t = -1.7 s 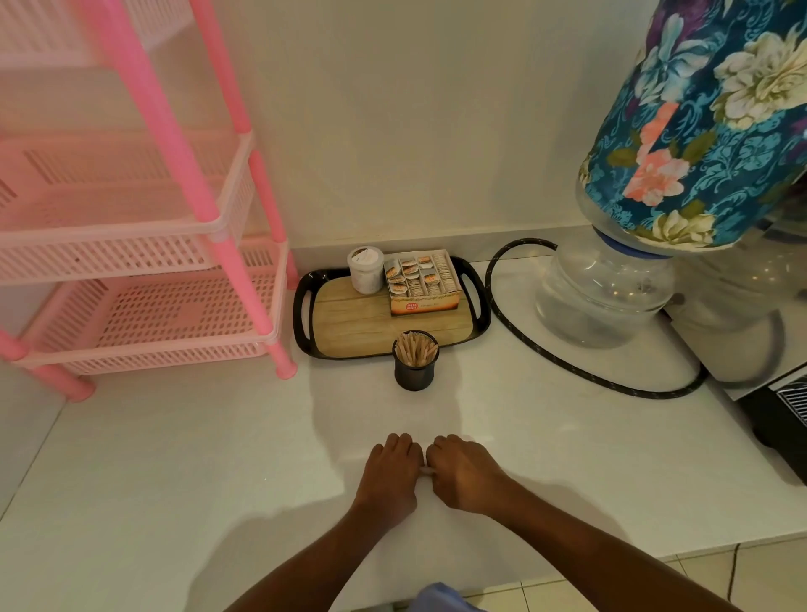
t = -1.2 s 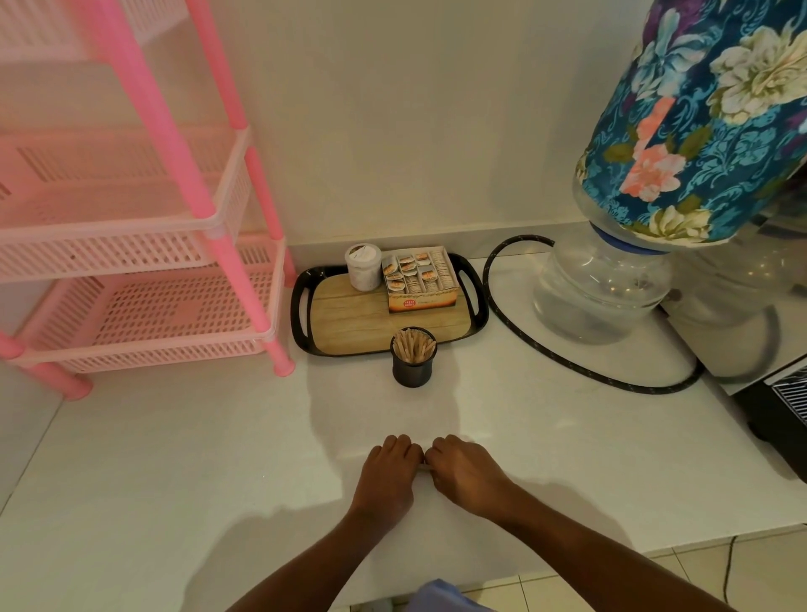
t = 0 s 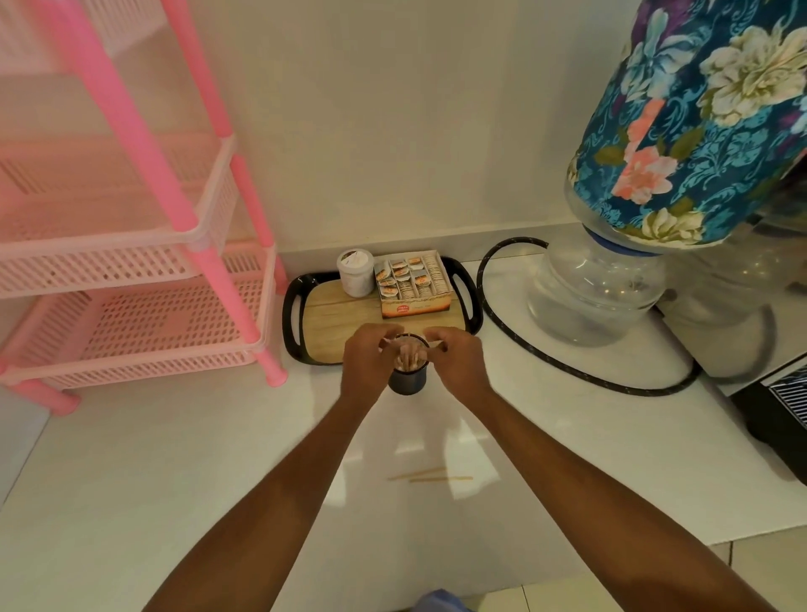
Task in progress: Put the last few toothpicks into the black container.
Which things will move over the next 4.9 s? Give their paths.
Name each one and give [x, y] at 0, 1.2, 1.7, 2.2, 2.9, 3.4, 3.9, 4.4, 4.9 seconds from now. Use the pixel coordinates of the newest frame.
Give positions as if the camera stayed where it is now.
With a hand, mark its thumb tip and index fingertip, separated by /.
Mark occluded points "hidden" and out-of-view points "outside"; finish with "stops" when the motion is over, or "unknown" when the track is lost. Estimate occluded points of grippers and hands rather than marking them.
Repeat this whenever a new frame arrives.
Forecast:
wooden toothpick: [417, 473] hidden hidden [430, 484] [424, 455] [420, 432] [412, 392] [416, 331] hidden
wooden toothpick: [441, 478] hidden hidden hidden hidden [428, 442] [408, 453] [408, 453] [407, 446]
left hand: [395, 341]/[398, 330] [406, 484]/[410, 486] [416, 480]/[411, 476] [418, 482]/[414, 470] [416, 486]/[422, 483] [413, 422]/[414, 423] [404, 395]/[400, 386] [421, 476]/[397, 428] [424, 475]/[401, 424]
right hand: [425, 347]/[426, 335] [460, 502]/[446, 493] [456, 504]/[439, 487] [454, 476]/[445, 472] [444, 480]/[451, 475] [429, 437]/[424, 435] [424, 414]/[418, 413] [417, 335]/[417, 295] [447, 357]/[455, 325]

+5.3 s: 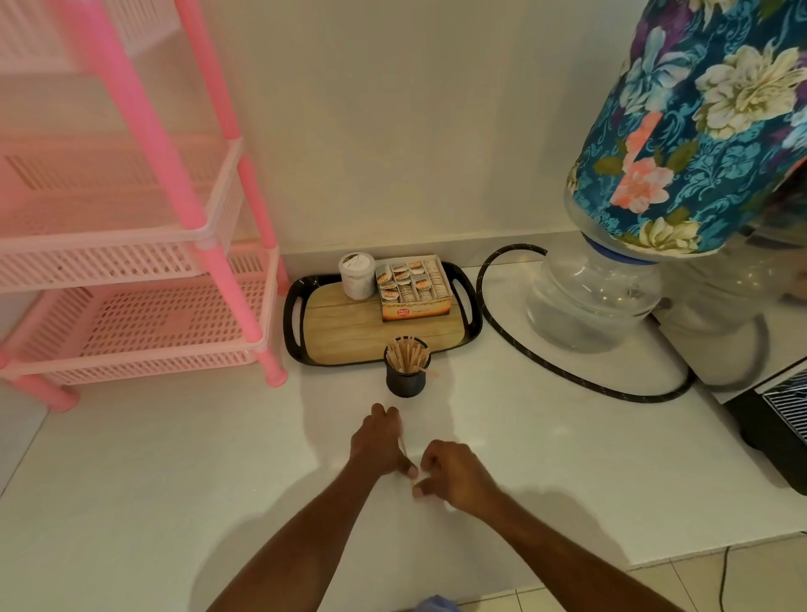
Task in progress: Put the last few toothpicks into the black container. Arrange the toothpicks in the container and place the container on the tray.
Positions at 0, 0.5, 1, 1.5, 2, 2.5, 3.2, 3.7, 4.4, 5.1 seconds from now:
wooden toothpick: [405, 448] [410, 466] [409, 461] [410, 461] [408, 457] [408, 457] [409, 374] [419, 365] hidden hidden
left hand: [423, 473]/[397, 428] [405, 437]/[402, 432] [393, 438]/[401, 425] [393, 431]/[403, 430] [399, 446]/[401, 441] [401, 447]/[399, 439] [400, 388]/[404, 392] [367, 372]/[375, 363] [391, 366]/[392, 335] [377, 385]/[371, 340]
right hand: [414, 493]/[426, 474] [405, 489]/[417, 461] [405, 489]/[416, 459] [405, 490]/[415, 460] [431, 462]/[418, 452] [427, 455]/[426, 449] [418, 360]/[414, 358] [419, 336]/[419, 324] [430, 350]/[429, 340] [441, 371]/[441, 323]

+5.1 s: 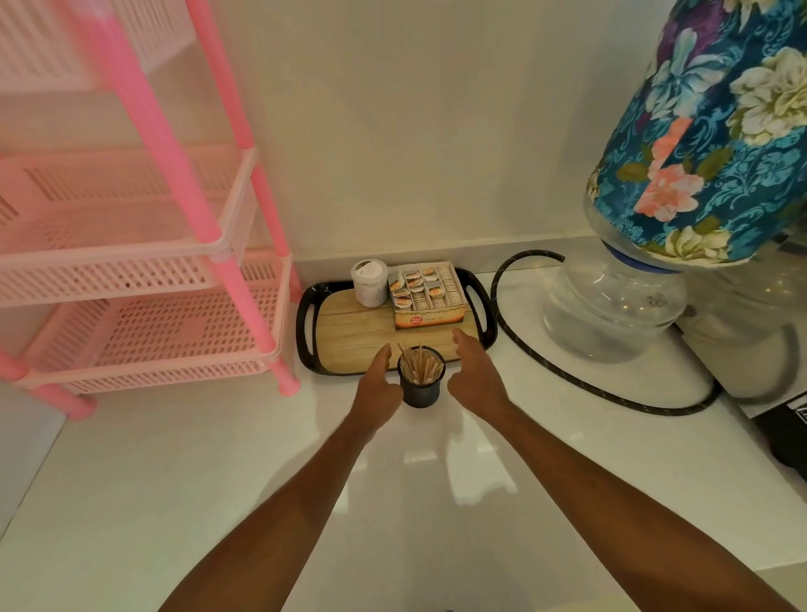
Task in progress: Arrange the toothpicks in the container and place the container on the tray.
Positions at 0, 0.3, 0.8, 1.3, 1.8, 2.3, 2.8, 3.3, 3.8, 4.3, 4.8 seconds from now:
black mesh container: [421, 380] [420, 380] [425, 400] [427, 407] [431, 404] [425, 410] [419, 415] [425, 409] [428, 411] stops
bunch of wooden toothpicks: [421, 366] [418, 369] [416, 387] [421, 391] [425, 396] stops
left hand: [391, 396]/[385, 350] [401, 403]/[415, 367] [375, 369]/[392, 372] [404, 388]/[404, 352] [411, 416]/[416, 365] [399, 419]/[398, 370] [390, 422]/[389, 378] [398, 430]/[400, 373] [403, 434]/[416, 374] [416, 438]/[412, 373] [421, 424]/[411, 375]
right hand: [456, 383]/[457, 333] [415, 404]/[432, 362] [406, 414]/[429, 369] [407, 422]/[435, 381] [415, 435]/[436, 381] [410, 446]/[439, 368] [405, 462]/[411, 386] [415, 439]/[439, 372] [432, 430]/[439, 401] [434, 436]/[438, 412] [451, 429]/[418, 412]

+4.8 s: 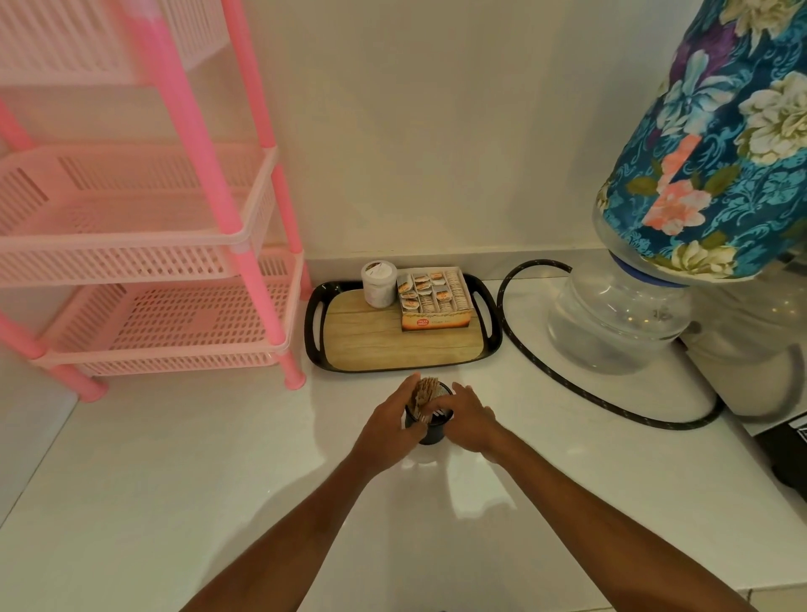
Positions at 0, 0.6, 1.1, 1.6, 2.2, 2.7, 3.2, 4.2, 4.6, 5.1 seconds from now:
black mesh container: [429, 415] [428, 416] [427, 420] [423, 425] [426, 414] [422, 415] [422, 415] [417, 399] [402, 400] [397, 403]
bunch of wooden toothpicks: [425, 397] [431, 398] [425, 397] [425, 398] [425, 399] [421, 399] [420, 400] [424, 399] [409, 406] [404, 410]
left hand: [423, 422]/[416, 374] [418, 389]/[414, 368] [417, 391]/[422, 366] [424, 395]/[424, 367] [404, 382]/[402, 353] [393, 394]/[399, 378] [403, 388]/[404, 378] [418, 421]/[408, 374] [402, 424]/[390, 374] [405, 430]/[390, 378]
right hand: [452, 430]/[421, 411] [447, 430]/[428, 410] [445, 433]/[422, 387] [441, 436]/[412, 393] [450, 428]/[437, 398] [429, 428]/[435, 383] [435, 427]/[429, 371] [409, 437]/[436, 376] [408, 433]/[416, 375] [415, 448]/[414, 390]

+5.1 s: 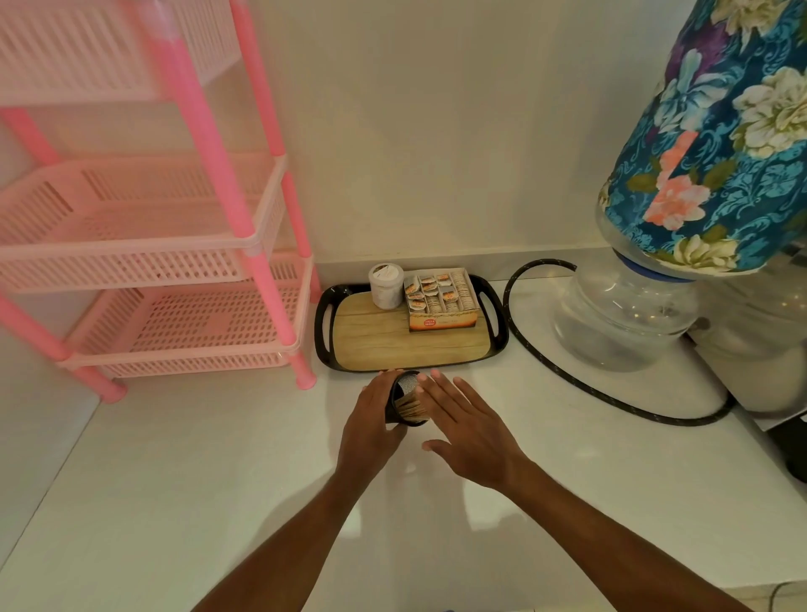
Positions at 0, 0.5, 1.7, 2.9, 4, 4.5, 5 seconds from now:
black mesh container: [405, 400] [406, 399] [406, 383] [385, 318] [353, 296] [353, 297] [350, 289]
bunch of wooden toothpicks: [411, 406] [411, 408] [421, 385] [399, 312] [362, 290] [360, 291] [358, 283]
left hand: [413, 427]/[397, 375] [411, 425]/[394, 374] [424, 405]/[400, 361] [382, 355]/[368, 310] [361, 304]/[344, 280] [346, 332]/[342, 305] [347, 330]/[339, 299]
right hand: [423, 444]/[421, 387] [431, 442]/[421, 393] [426, 426]/[422, 378] [398, 374]/[403, 310] [357, 329]/[367, 288] [359, 340]/[369, 303] [351, 332]/[361, 302]

